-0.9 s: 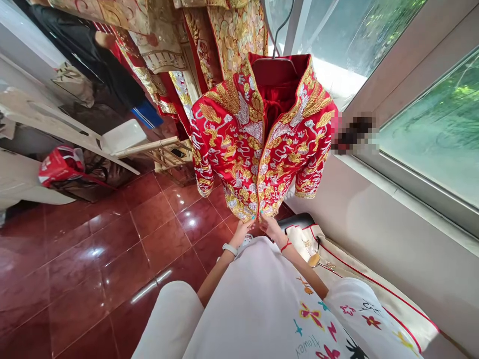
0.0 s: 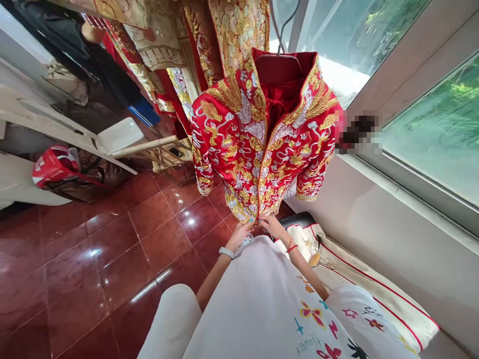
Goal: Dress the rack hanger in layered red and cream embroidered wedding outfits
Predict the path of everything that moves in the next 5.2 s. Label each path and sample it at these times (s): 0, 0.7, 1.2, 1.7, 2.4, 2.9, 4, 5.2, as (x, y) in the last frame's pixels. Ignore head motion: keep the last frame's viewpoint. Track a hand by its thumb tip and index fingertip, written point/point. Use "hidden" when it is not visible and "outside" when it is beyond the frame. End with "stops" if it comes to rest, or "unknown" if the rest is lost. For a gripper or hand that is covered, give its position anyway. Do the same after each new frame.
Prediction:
red embroidered jacket: (263, 148) (260, 152) (262, 149) (261, 153) (263, 143) (261, 137) (259, 156) (265, 133)
left hand: (254, 221)/(252, 221) (255, 221)/(253, 224) (257, 210)/(259, 212) (256, 199)/(257, 203) (192, 108)/(197, 119) (177, 118)/(187, 122) (223, 189)/(221, 190) (234, 173)/(227, 164)
right hand: (257, 222)/(264, 227) (262, 205)/(267, 209) (255, 208)/(261, 215) (267, 126)/(267, 134) unknown

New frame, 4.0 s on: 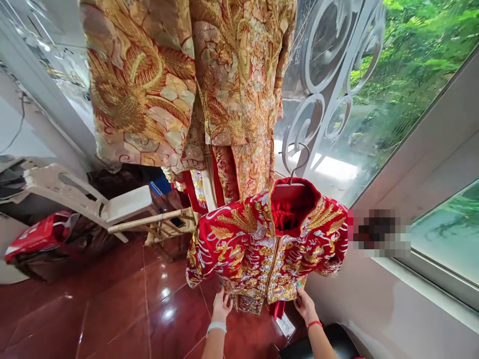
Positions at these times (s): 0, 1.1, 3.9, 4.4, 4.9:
red embroidered jacket: (271, 249) (278, 229) (273, 234) stops
left hand: (224, 287)/(221, 290) (240, 269)/(233, 253) outside outside outside
right hand: (295, 284)/(301, 291) (297, 261)/(311, 242) unknown

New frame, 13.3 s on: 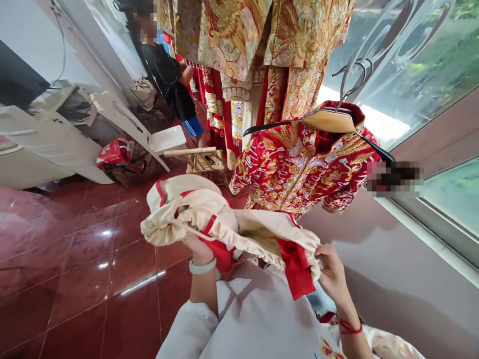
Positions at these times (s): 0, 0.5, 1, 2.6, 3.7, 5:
cream skirt with red trim: (236, 231) (262, 235) (295, 240) (282, 253) (275, 233) (288, 198)
right hand: (306, 259)/(310, 259) (302, 254)/(302, 235) (319, 200)/(311, 194) (347, 292)/(334, 283) unknown

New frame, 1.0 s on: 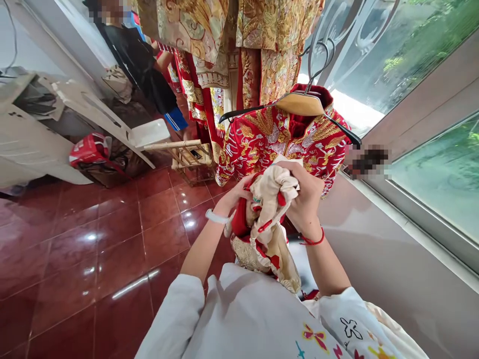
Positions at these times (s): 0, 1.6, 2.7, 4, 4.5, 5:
cream skirt with red trim: (266, 219) (264, 238) (252, 217) (267, 185) (275, 177) (278, 176)
right hand: (282, 178)/(276, 173) (321, 266)/(310, 260) unknown

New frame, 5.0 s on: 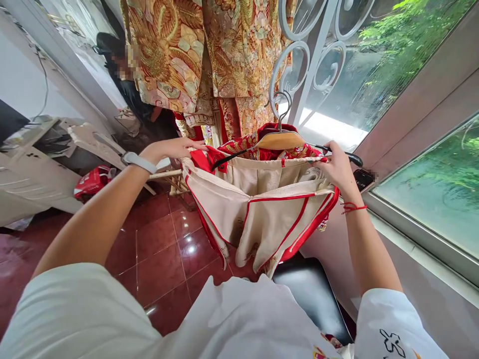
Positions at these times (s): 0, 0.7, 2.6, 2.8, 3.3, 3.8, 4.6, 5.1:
cream skirt with red trim: (262, 207) (261, 207) (260, 212) (261, 211) (262, 211) (258, 210) (267, 246) (267, 250)
right hand: (308, 159)/(320, 154) (309, 160)/(318, 155) (313, 165)/(313, 156) (310, 165)/(310, 154) (308, 164)/(308, 153) (310, 175)/(318, 146) (278, 219)/(294, 180) (288, 222)/(307, 185)

